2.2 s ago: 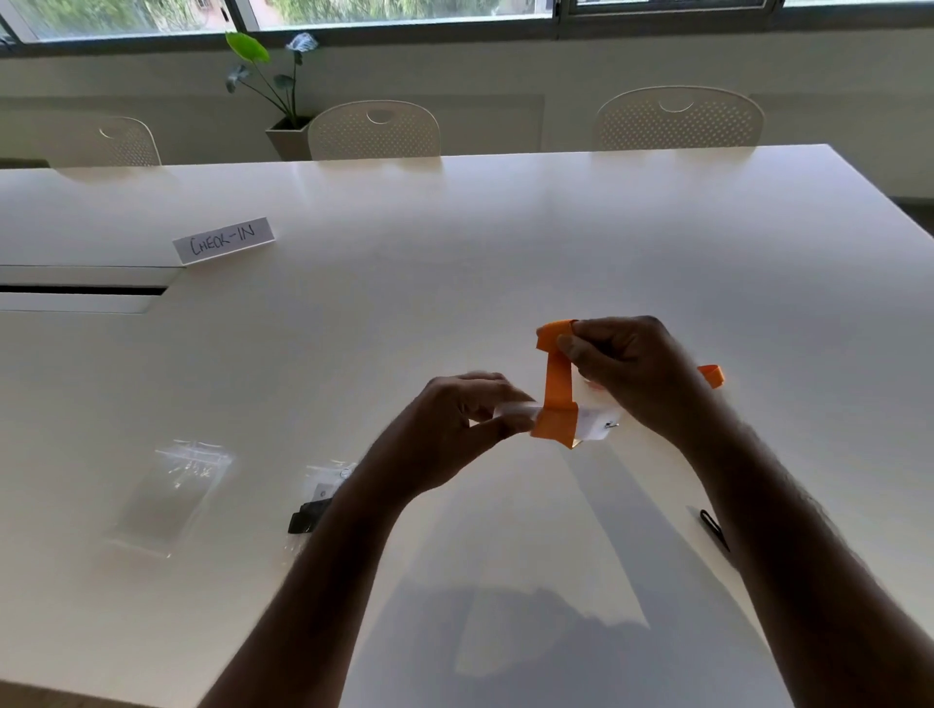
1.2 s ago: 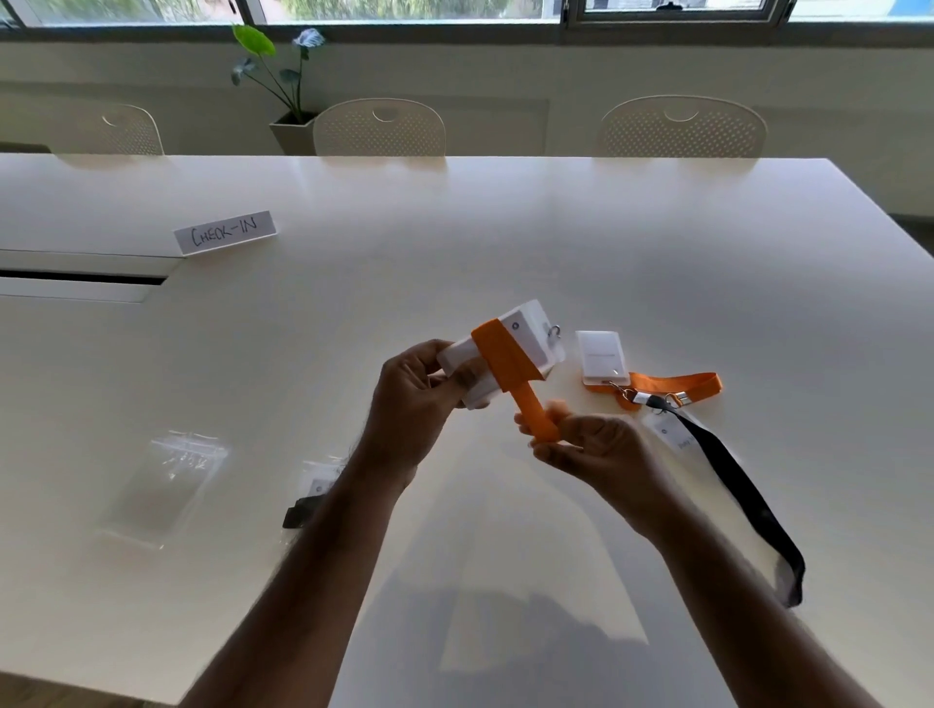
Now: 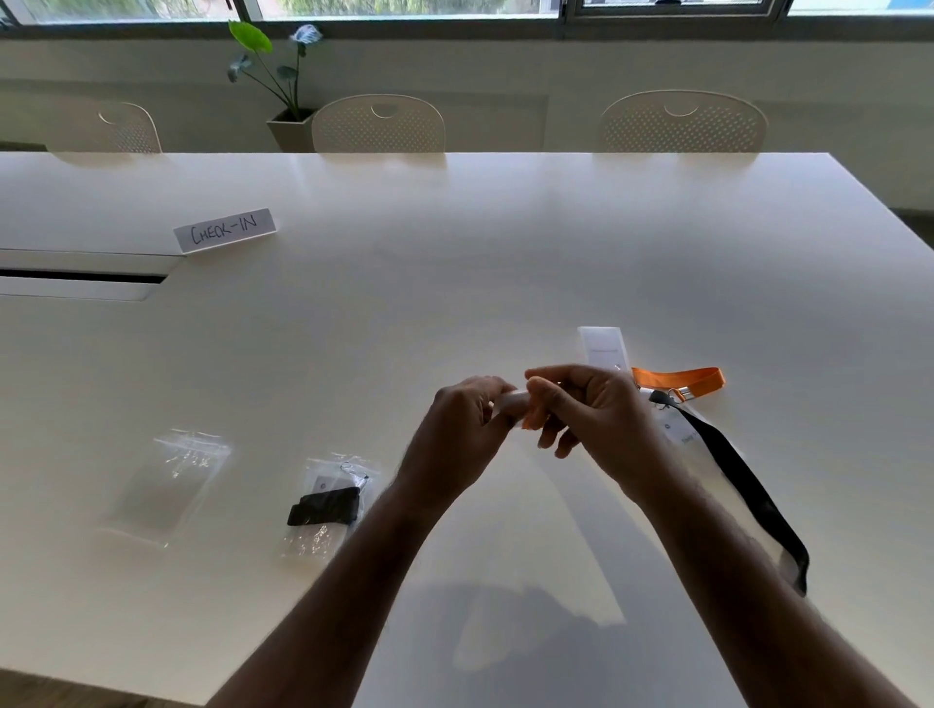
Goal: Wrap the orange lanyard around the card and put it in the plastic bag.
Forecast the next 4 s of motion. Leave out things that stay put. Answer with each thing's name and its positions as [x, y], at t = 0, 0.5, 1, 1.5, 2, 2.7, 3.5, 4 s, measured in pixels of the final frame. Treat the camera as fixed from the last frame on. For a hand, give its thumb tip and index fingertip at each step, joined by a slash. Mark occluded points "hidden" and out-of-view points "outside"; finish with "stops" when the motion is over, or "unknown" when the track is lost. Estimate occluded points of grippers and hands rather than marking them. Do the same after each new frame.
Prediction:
card with orange lanyard: [530, 406] [536, 412] [520, 407] [468, 431] [423, 439] [407, 446] [467, 442] [556, 444]
clear plastic zip bag: [169, 486] [169, 486] [169, 486] [169, 486] [185, 461] [173, 467] [364, 413] [467, 441]
left hand: [523, 396]/[521, 411] [516, 407]/[514, 413] [495, 409]/[488, 399] [323, 421]/[315, 416] [212, 478]/[169, 458] [170, 479]/[161, 487] [360, 434]/[357, 434] [460, 458]/[458, 462]
right hand: [539, 385]/[530, 379] [527, 414]/[531, 404] [515, 404]/[524, 399] [468, 431]/[471, 425] [422, 439]/[429, 429] [407, 446]/[415, 436] [470, 443]/[474, 437] [561, 443]/[567, 434]

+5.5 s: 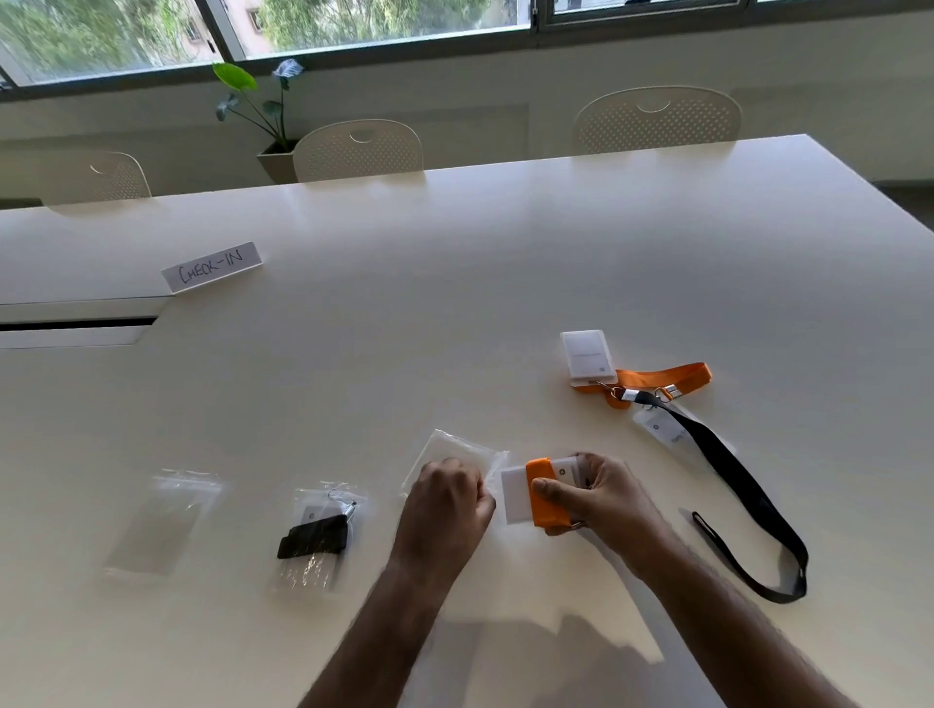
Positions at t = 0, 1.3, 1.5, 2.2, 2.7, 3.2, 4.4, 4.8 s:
card with orange lanyard: [544, 492] [523, 468] [517, 460] [507, 447] [499, 440] [485, 447] [490, 489] [505, 491]
clear plastic zip bag: [452, 458] [481, 441] [471, 442] [497, 444] [491, 439] [493, 454] [484, 493] [500, 494]
left hand: [484, 480]/[474, 493] [509, 480]/[504, 484] [516, 480]/[508, 489] [521, 481]/[517, 478] [525, 492]/[518, 477] [531, 489]/[520, 487] [466, 433]/[469, 440] [470, 441]/[473, 448]
right hand: [539, 486]/[546, 472] [520, 468]/[518, 470] [526, 466]/[524, 461] [528, 471]/[520, 457] [535, 467]/[520, 464] [536, 473]/[520, 464] [538, 463]/[528, 459] [552, 449]/[540, 447]

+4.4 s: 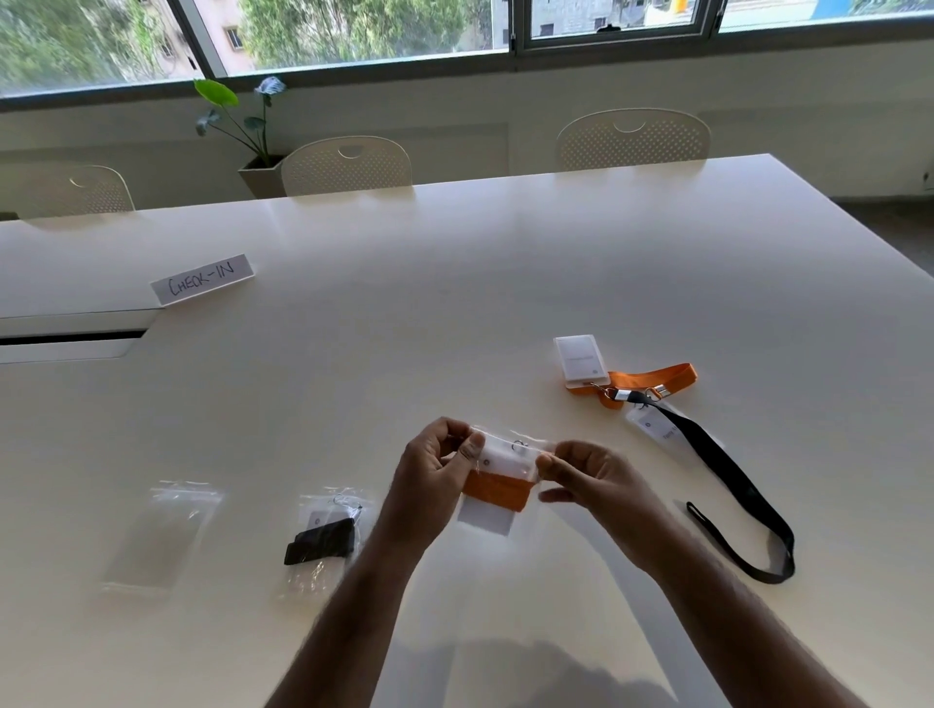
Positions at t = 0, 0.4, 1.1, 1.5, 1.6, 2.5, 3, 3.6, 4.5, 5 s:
card with orange lanyard: [498, 485] [512, 486] [510, 476] [510, 474] [509, 475] [506, 484] [510, 494] [509, 498] [505, 491] [449, 511]
clear plastic zip bag: [498, 485] [512, 486] [510, 479] [510, 477] [509, 478] [506, 488] [510, 497] [509, 501] [505, 495] [448, 515]
left hand: [473, 432]/[476, 439] [477, 440]/[479, 446] [469, 442]/[475, 443] [471, 438]/[474, 440] [471, 438]/[476, 439] [483, 444]/[483, 445] [494, 446]/[494, 446] [497, 450]/[495, 448] [475, 438]/[495, 438] [442, 477]/[431, 448]
right hand: [544, 457]/[532, 456] [556, 445]/[543, 444] [555, 440]/[548, 442] [552, 438]/[543, 440] [548, 439]/[538, 439] [534, 443]/[532, 449] [533, 446]/[526, 448] [532, 448]/[528, 457] [553, 451]/[538, 457] [490, 482]/[486, 467]

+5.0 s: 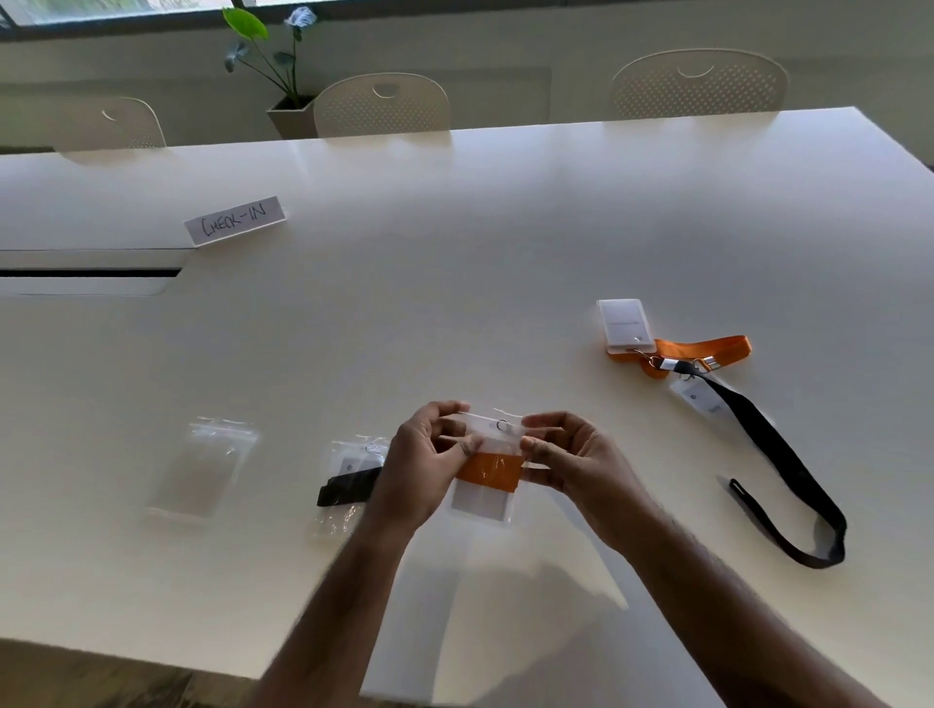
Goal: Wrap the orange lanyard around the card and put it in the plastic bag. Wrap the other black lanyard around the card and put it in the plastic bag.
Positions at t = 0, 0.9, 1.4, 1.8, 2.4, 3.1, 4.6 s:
card with orange lanyard: [489, 469] [403, 502] [421, 501] stops
clear plastic zip bag: [487, 473] [392, 510] [432, 513] stops
card with black lanyard: [625, 326] [625, 326] [625, 326] [625, 326] [625, 326] [627, 336] [522, 345]
left hand: [478, 434]/[467, 405] [400, 469]/[396, 431] [448, 450]/[438, 419] [535, 430]/[522, 386] [651, 407]/[635, 358] [647, 384]/[623, 308] [526, 360]/[516, 358]
right hand: [530, 443]/[523, 427] [429, 500]/[437, 454] [479, 464]/[488, 422] [591, 440]/[605, 393] [689, 405]/[689, 381] [680, 339]/[671, 311] [595, 420]/[586, 405]

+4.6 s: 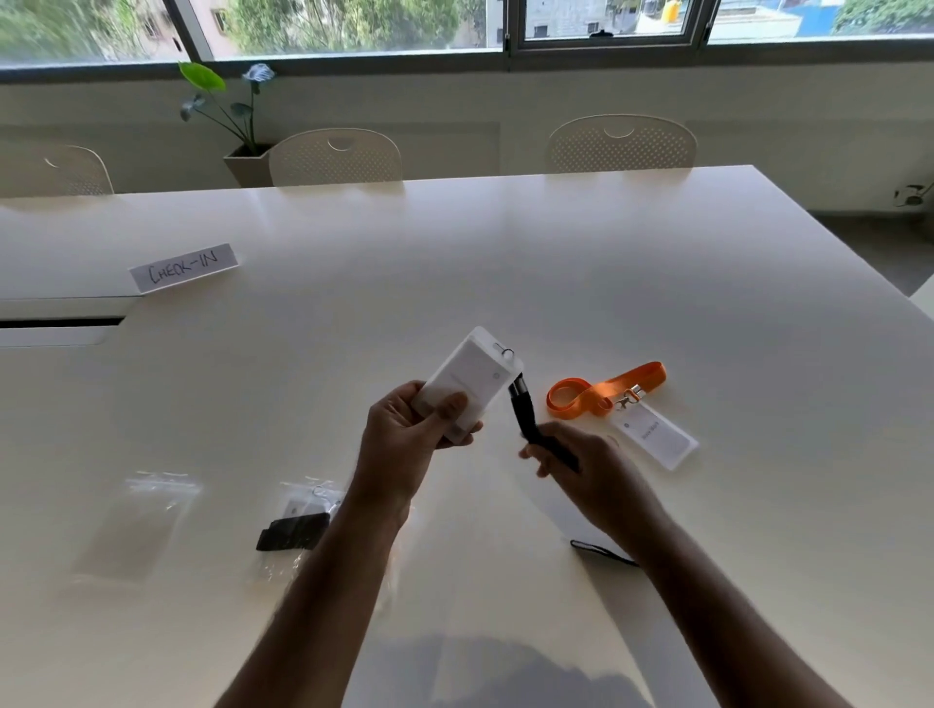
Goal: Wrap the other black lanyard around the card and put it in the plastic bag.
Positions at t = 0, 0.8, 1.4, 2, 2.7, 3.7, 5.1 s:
card with black lanyard: [467, 382] [493, 434] [522, 470] [497, 427] [466, 369] [481, 391] [508, 455]
left hand: [465, 397]/[457, 395] [487, 434]/[491, 432] [496, 464]/[500, 458] [473, 441]/[465, 435] [451, 383]/[435, 395] [460, 400]/[446, 406] [483, 456]/[481, 451]
right hand: [535, 450]/[526, 436] [521, 408]/[489, 422] [529, 398]/[504, 382] [515, 442]/[486, 448] [519, 453]/[503, 456] [537, 429]/[507, 437] [566, 421]/[517, 468]

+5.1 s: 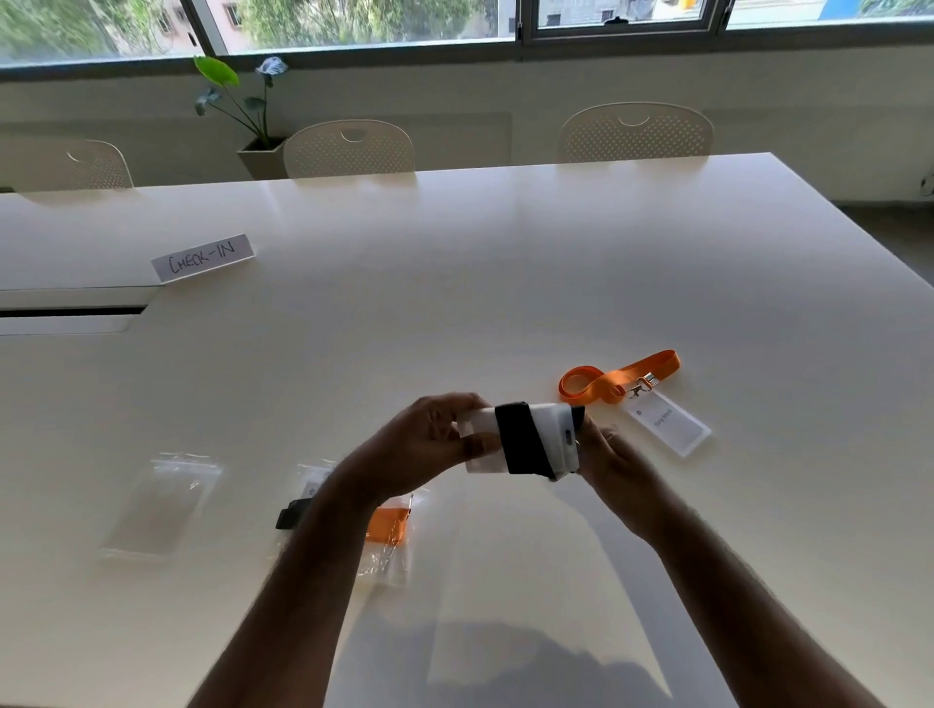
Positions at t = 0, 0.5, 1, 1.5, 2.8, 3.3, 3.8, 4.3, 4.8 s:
card with black lanyard: [521, 439] [500, 389] [535, 402] [540, 400] [470, 417] [405, 440] [376, 443] [356, 447] [371, 445]
clear plastic zip bag: [161, 507] [161, 507] [161, 507] [161, 507] [161, 507] [161, 507] [188, 478] [179, 480] [183, 444]
left hand: [497, 438]/[495, 433] [482, 394]/[476, 392] [516, 399]/[515, 401] [522, 400]/[521, 404] [443, 421]/[435, 413] [282, 442]/[265, 443] [211, 491]/[168, 474] [188, 500]/[175, 507] [177, 445]/[169, 449]
right hand: [580, 405]/[531, 451] [532, 447]/[534, 473] [549, 409]/[529, 428] [550, 399]/[528, 417] [467, 422]/[463, 394] [410, 437]/[410, 415] [378, 439]/[380, 419] [356, 441]/[367, 421] [373, 437]/[384, 418]

